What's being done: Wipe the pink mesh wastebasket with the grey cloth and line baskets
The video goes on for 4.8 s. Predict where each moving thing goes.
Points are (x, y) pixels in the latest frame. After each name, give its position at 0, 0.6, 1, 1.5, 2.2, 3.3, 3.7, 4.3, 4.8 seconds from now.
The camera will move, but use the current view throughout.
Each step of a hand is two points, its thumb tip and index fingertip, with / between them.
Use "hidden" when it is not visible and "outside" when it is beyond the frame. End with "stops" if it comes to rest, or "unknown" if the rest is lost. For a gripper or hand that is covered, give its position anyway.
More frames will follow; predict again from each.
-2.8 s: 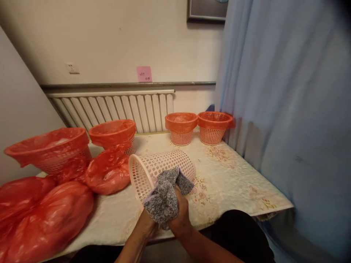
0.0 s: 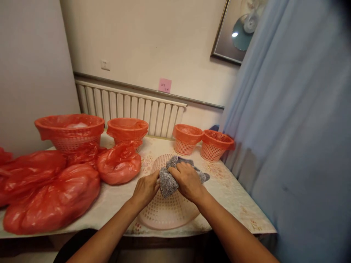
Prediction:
pink mesh wastebasket: (167, 196) (166, 195) (166, 195) (166, 193) (162, 190) (161, 189) (162, 190) (160, 192) (158, 192)
grey cloth: (174, 176) (179, 184) (188, 188) (205, 205) (173, 171) (190, 211) (185, 171) (191, 180) (190, 213)
left hand: (158, 181)/(162, 177) (151, 191)/(154, 189) (151, 194)/(154, 193) (142, 192)/(141, 194) (146, 180)/(148, 179) (133, 187)/(136, 186) (138, 190)/(137, 183) (138, 188)/(145, 176) (130, 194)/(136, 180)
right hand: (177, 176)/(170, 173) (182, 181)/(178, 177) (194, 187)/(191, 181) (195, 204)/(197, 198) (176, 168)/(172, 166) (184, 202)/(187, 196) (186, 173)/(185, 171) (187, 182)/(188, 179) (181, 203)/(186, 199)

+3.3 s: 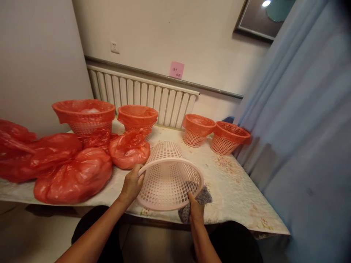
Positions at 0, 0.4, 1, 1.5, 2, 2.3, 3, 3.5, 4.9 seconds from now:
pink mesh wastebasket: (169, 178) (170, 179) (168, 181) (166, 180) (177, 179) (178, 178) (181, 176) (182, 176) (182, 165)
grey cloth: (196, 201) (195, 163) (200, 172) (196, 203) (212, 198) (197, 191) (170, 206) (167, 210) (173, 193)
left hand: (142, 174)/(144, 173) (147, 177)/(145, 170) (146, 175)/(153, 164) (139, 180)/(145, 167) (155, 192)/(153, 176) (157, 199)/(158, 187) (161, 199)/(160, 207) (167, 193)/(163, 203) (164, 178)/(159, 186)
right hand: (191, 192)/(194, 186) (196, 165)/(194, 163) (196, 174)/(197, 171) (188, 193)/(193, 189) (212, 190)/(211, 192) (193, 189)/(193, 182) (174, 216)/(172, 211) (168, 214)/(165, 215) (174, 197)/(174, 200)

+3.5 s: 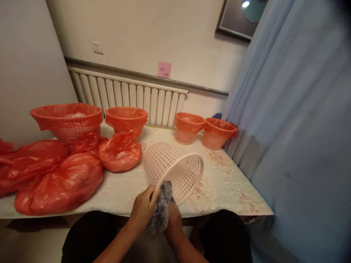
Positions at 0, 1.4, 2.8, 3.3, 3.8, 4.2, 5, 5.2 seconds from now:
pink mesh wastebasket: (173, 172) (173, 162) (167, 154) (167, 153) (169, 162) stops
grey cloth: (161, 207) (166, 190) (168, 184) (167, 185) (184, 147) (145, 148) hidden hidden
left hand: (158, 189)/(155, 199) (156, 176)/(152, 184) (148, 167)/(151, 168) (148, 168)/(153, 167) (149, 170)/(153, 171) stops
right hand: (161, 210)/(159, 211) (167, 194)/(168, 196) (172, 181)/(170, 181) (171, 182)/(168, 181) (184, 147)/(186, 139) (149, 144)/(146, 141) unknown

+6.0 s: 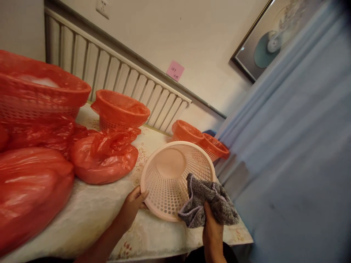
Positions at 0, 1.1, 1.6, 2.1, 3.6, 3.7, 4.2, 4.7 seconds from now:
pink mesh wastebasket: (177, 180) (173, 174) (161, 184) (181, 195) (192, 185) (190, 187) (191, 188) (189, 190)
grey cloth: (207, 203) (190, 211) (185, 230) (179, 258) (199, 190) (201, 184) (204, 187) (208, 203)
left hand: (149, 191)/(151, 185) (147, 189)/(149, 184) (141, 210)/(137, 222) (196, 209)/(190, 197) (193, 211)/(192, 202) (194, 214)/(190, 205) (193, 204)/(187, 190) unknown
right hand: (207, 200)/(212, 195) (192, 209)/(192, 202) unknown

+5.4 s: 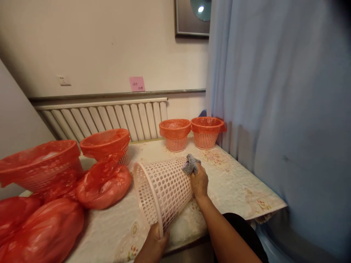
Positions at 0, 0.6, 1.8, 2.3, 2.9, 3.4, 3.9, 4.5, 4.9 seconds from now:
pink mesh wastebasket: (163, 190) (161, 184) (164, 191) (162, 183) (163, 185) (164, 187) (163, 185) (166, 184) (167, 184)
grey cloth: (191, 165) (181, 182) (194, 166) (171, 198) (170, 191) (174, 183) (192, 174) (169, 194) (173, 185)
left hand: (173, 229)/(177, 221) (164, 204)/(166, 188) (168, 238)/(176, 217) (167, 212)/(172, 200) unknown
right hand: (193, 172)/(191, 161) (183, 192)/(181, 176) (196, 172)/(195, 163) (170, 206)/(165, 192) (167, 195)/(158, 184) (176, 188)/(167, 174) (191, 183)/(191, 170) (167, 195)/(158, 184) (174, 191)/(165, 176)

